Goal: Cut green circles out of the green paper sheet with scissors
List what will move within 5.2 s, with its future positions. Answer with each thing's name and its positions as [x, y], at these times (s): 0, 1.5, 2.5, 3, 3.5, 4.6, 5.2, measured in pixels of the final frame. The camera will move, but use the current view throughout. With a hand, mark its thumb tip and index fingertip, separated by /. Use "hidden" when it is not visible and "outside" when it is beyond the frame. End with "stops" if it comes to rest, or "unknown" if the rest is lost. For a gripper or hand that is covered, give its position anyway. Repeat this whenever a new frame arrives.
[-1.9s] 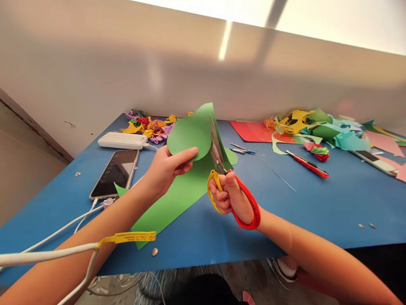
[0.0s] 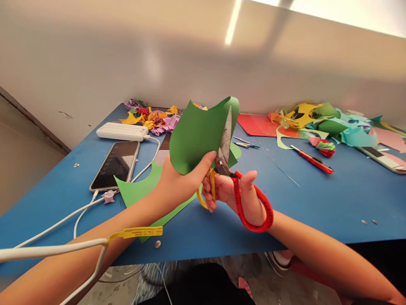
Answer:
green paper sheet: [146, 191] [184, 196] [147, 191] [146, 190] [147, 189] [178, 207] [184, 200]
left hand: [216, 153]/[206, 180] [209, 151]/[195, 173] [209, 152]/[202, 179] [213, 155]/[204, 180] [214, 154]/[205, 182] [215, 158]/[203, 184] [208, 151]/[207, 167]
right hand: [257, 166]/[210, 192] [251, 167]/[223, 193] [255, 170]/[201, 194] [256, 167]/[207, 194] [256, 167]/[209, 194] [257, 166]/[213, 193] [254, 163]/[215, 191]

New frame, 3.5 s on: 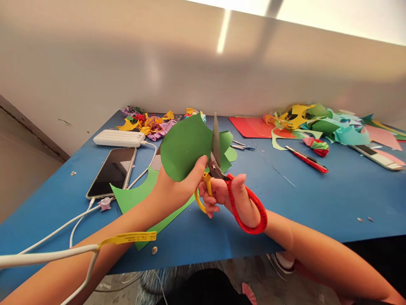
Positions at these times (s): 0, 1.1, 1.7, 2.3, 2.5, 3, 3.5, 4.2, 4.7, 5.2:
green paper sheet: [141, 195] [172, 212] [178, 204] [177, 207] [178, 205] [142, 195] [142, 195] [142, 195] [174, 212] [180, 204]
left hand: [207, 158]/[198, 186] [208, 162]/[196, 188] [201, 156]/[201, 171] [202, 156]/[200, 170] [200, 153]/[198, 169] [210, 161]/[206, 184] [206, 160]/[205, 178] [206, 161]/[204, 181] [206, 160]/[204, 180] [197, 149]/[195, 170]
right hand: [247, 169]/[204, 197] [247, 169]/[208, 196] [245, 166]/[210, 194] [238, 169]/[208, 197] [240, 171]/[207, 199] [245, 167]/[206, 194] [244, 171]/[207, 198] [243, 174]/[207, 197] [242, 176]/[210, 200] [234, 183]/[212, 204]

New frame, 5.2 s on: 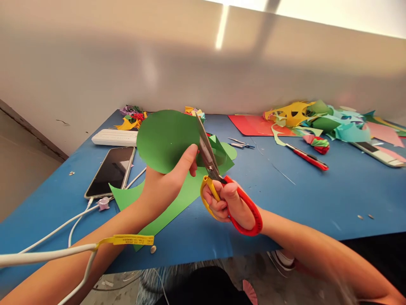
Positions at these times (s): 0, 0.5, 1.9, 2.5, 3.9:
green paper sheet: [178, 203] [180, 221] stops
green paper circle: [168, 141] hidden [178, 152] stops
right hand: [232, 181]/[211, 203] [246, 184]/[194, 198] [240, 173]/[199, 199] stops

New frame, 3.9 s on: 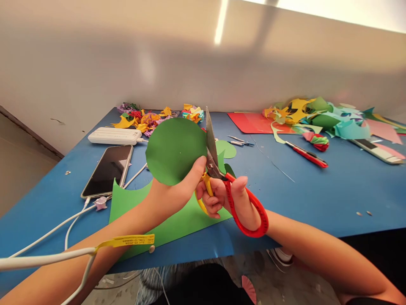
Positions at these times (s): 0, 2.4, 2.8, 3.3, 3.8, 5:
red and yellow scissors: [212, 168] [236, 133] [236, 140] [229, 141] [227, 145] [270, 117]
green paper sheet: [179, 220] [179, 220] [192, 211] [194, 214] [195, 214] [254, 223]
green paper circle: [176, 151] [217, 142] [229, 151] [222, 151] stops
left hand: [205, 159]/[196, 188] [208, 174]/[196, 185] [206, 184]/[199, 172] [211, 194]/[201, 186] [210, 188]/[200, 184] [231, 207]/[226, 215]
right hand: [243, 174]/[201, 199] [222, 148]/[240, 151] [230, 145]/[240, 152] [220, 143]/[221, 152] [218, 158]/[221, 153] [243, 120]/[250, 119]

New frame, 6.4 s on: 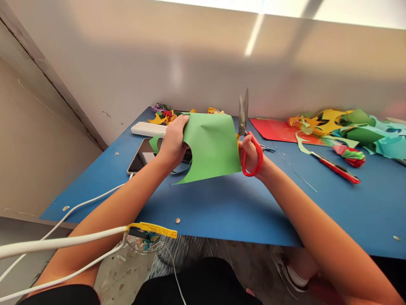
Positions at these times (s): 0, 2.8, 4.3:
red and yellow scissors: [244, 131] [230, 150] [232, 154]
green paper sheet: [209, 148] [196, 131] [196, 134]
left hand: [190, 116]/[189, 126] [221, 139]/[219, 139] [223, 144]/[221, 142]
right hand: [243, 133]/[230, 143] [244, 146]/[219, 175] [254, 147]/[226, 180]

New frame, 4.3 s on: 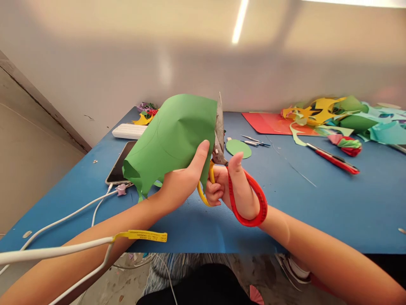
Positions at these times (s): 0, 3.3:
red and yellow scissors: [219, 156] [203, 166]
green paper sheet: [176, 136] [151, 141]
left hand: [209, 145]/[207, 142] [185, 120]/[182, 157]
right hand: [244, 147]/[215, 186] [228, 173]/[196, 203]

